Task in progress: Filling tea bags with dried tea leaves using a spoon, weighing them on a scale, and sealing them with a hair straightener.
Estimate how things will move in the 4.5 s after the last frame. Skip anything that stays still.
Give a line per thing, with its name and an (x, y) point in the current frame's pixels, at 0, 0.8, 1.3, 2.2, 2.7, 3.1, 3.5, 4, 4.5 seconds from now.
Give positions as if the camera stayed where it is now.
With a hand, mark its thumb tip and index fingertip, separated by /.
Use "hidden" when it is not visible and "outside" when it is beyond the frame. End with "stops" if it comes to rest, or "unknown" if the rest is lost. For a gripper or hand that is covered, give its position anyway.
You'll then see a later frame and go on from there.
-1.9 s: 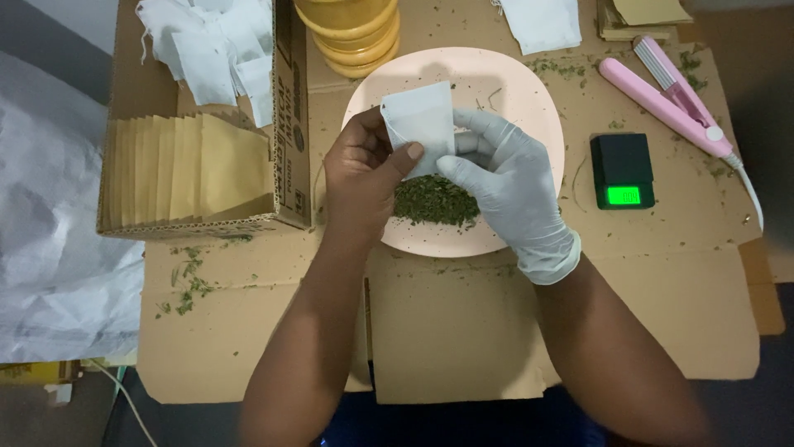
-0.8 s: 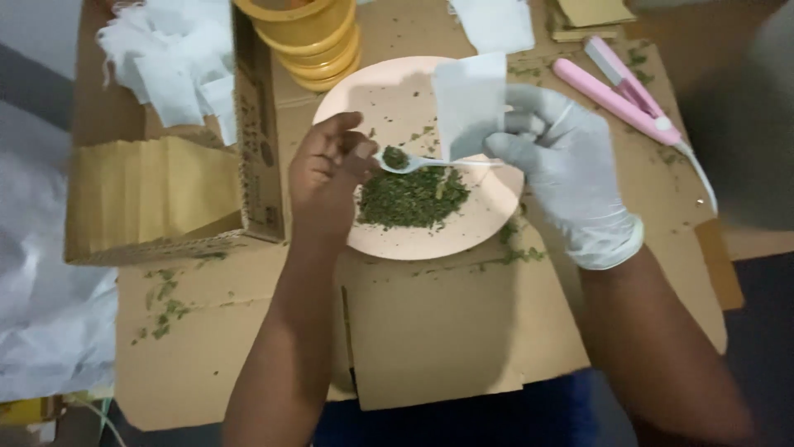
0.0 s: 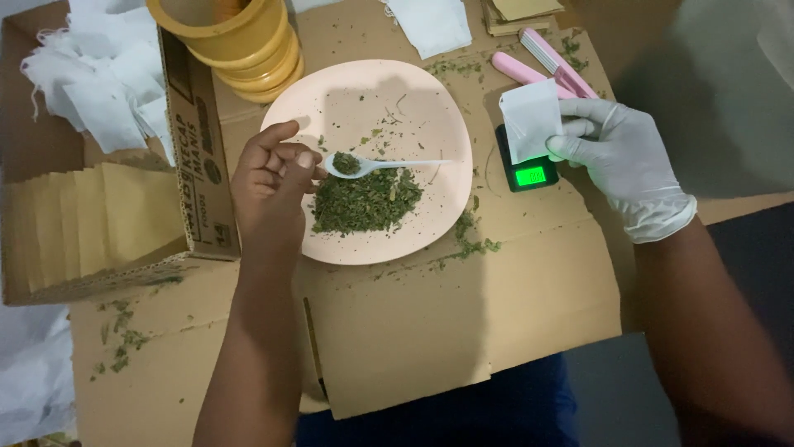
left hand: (306, 154)/(299, 126) (305, 154)/(295, 128) (295, 153)/(284, 133) (299, 153)/(289, 135) stops
right hand: (546, 143)/(544, 107) (575, 121)/(566, 105) (394, 151)/(392, 122) (397, 169)/(392, 156) (395, 171)/(392, 159) (395, 171)/(392, 158) (395, 172)/(392, 158) (397, 173)/(392, 160) (447, 133)/(438, 112)

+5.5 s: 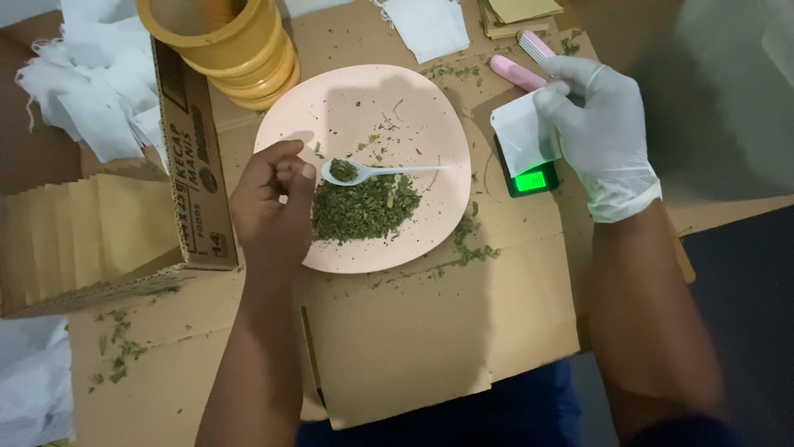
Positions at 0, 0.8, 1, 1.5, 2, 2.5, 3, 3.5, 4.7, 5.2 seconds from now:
white tea bag: (526, 133) (329, 162) (317, 167) (311, 157) (312, 157) (313, 158) (314, 159) (315, 159) (314, 160) (332, 167)
left hand: (306, 168)/(300, 147) (328, 177)/(317, 147) (316, 171)/(306, 182) (299, 168)/(300, 159) (296, 161)/(302, 153) (301, 162)/(303, 156) (306, 162)/(307, 158) (309, 168)/(305, 157) (310, 169)/(306, 153) (324, 171)/(326, 161)
right hand: (550, 94)/(544, 102) (342, 133)/(330, 101) (340, 135)/(327, 108) (554, 127)/(528, 126) (557, 137)/(526, 141) (552, 131)/(521, 137) (551, 129)/(521, 134) (581, 154)/(569, 118) (572, 153)/(572, 106) (379, 186)/(374, 141)

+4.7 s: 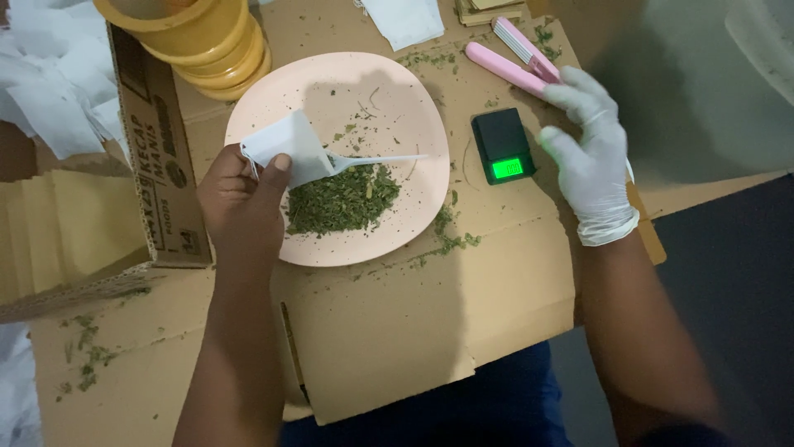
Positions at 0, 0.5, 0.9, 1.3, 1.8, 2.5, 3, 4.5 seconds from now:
white tea bag: (288, 149) (306, 156) (313, 148) (322, 144) (309, 150) (310, 153) (460, 101) (503, 123)
left hand: (284, 158)/(279, 142) (298, 160)/(300, 150) (285, 159)/(284, 149) (285, 161)/(280, 154) (289, 157)/(286, 159) (324, 181)/(242, 109) (264, 156)/(229, 117) (276, 158)/(241, 120)
right hand: (547, 138)/(546, 91) (356, 175)/(349, 128) (331, 155)/(331, 121) (338, 152)/(341, 112) (329, 162)/(329, 119) (316, 169)/(316, 120) (472, 117)/(471, 48) (562, 99)/(548, 86)

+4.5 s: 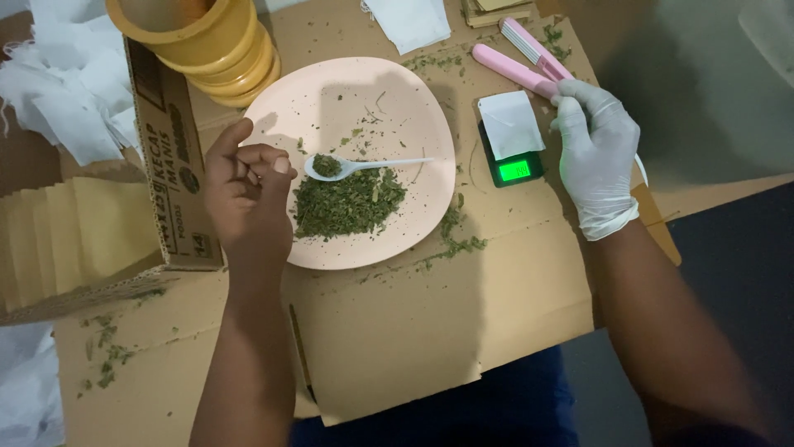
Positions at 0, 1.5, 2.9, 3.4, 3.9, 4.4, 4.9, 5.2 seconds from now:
white tea bag: (510, 124) (510, 124) (510, 124) (510, 124) (510, 124) (507, 127) (449, 103) (321, 140)
left hand: (283, 163)/(249, 127) (287, 163)/(254, 128) (286, 163)/(255, 129) (287, 165)/(256, 128) (286, 163)/(254, 130) (281, 163)/(250, 127) (285, 166)/(266, 132) (301, 173)/(273, 127)
right hand: (570, 99)/(555, 87) (571, 101)/(557, 86) (573, 99)/(555, 86) (571, 100)/(556, 87) (540, 103)/(529, 83) (520, 98)/(524, 77) (478, 71)/(477, 36) (340, 115)/(345, 71)

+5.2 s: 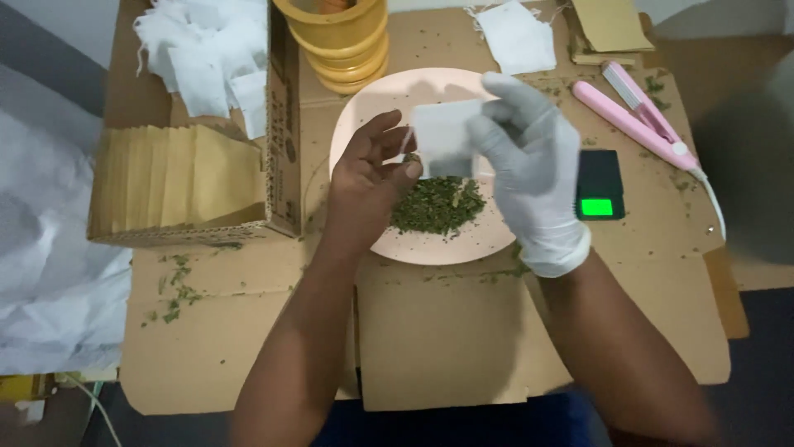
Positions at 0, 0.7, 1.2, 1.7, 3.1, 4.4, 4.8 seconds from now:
white tea bag: (447, 139) (368, 133) (368, 136) (389, 148) (423, 147) (432, 144) (432, 145)
white plastic spoon: (444, 170) (440, 170) (445, 165) (481, 113) (463, 134) (468, 139) (470, 141)
left hand: (415, 164)/(398, 118) (360, 132)/(359, 131) (353, 134)/(356, 132) (371, 146)/(370, 159) (399, 170)/(383, 115) (399, 164)/(392, 135) (399, 163)/(392, 136)
right hand: (475, 120)/(490, 81) (455, 184)/(457, 169) (470, 173)/(469, 168) (513, 111)/(520, 106) (499, 127)/(497, 129) (499, 137)/(496, 129) (501, 140)/(496, 134)

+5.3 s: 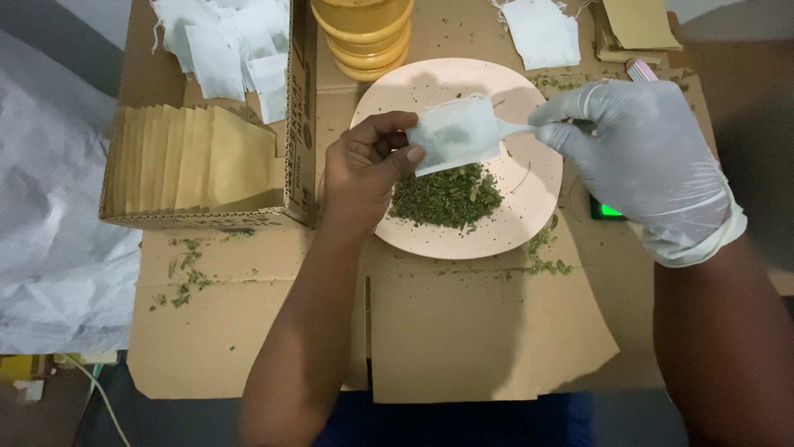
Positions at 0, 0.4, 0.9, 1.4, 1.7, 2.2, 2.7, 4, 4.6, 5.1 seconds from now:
white tea bag: (454, 134) (453, 136) (421, 104) (401, 96) (402, 104) (446, 128) (460, 129) (454, 138) stops
white plastic spoon: (514, 128) (518, 129) (543, 118) (472, 160) (458, 161) (458, 161) (458, 161) hidden hidden hidden
left hand: (419, 152)/(413, 124) (419, 151)/(413, 123) (399, 138)/(365, 93) (404, 139)/(367, 86) (414, 140)/(392, 94) (433, 140)/(430, 118) (420, 139)/(418, 132) (424, 145)/(427, 132) (450, 153)/(431, 131) (438, 151)/(434, 136)
right hand: (544, 125)/(533, 119) (546, 130)/(536, 128) (575, 120)/(568, 111) (493, 159)/(488, 155) (471, 143)/(472, 123) (463, 138)/(466, 129) (474, 137)/(476, 129) (467, 152)/(459, 148) (463, 158)/(462, 143) (466, 157)/(464, 142)

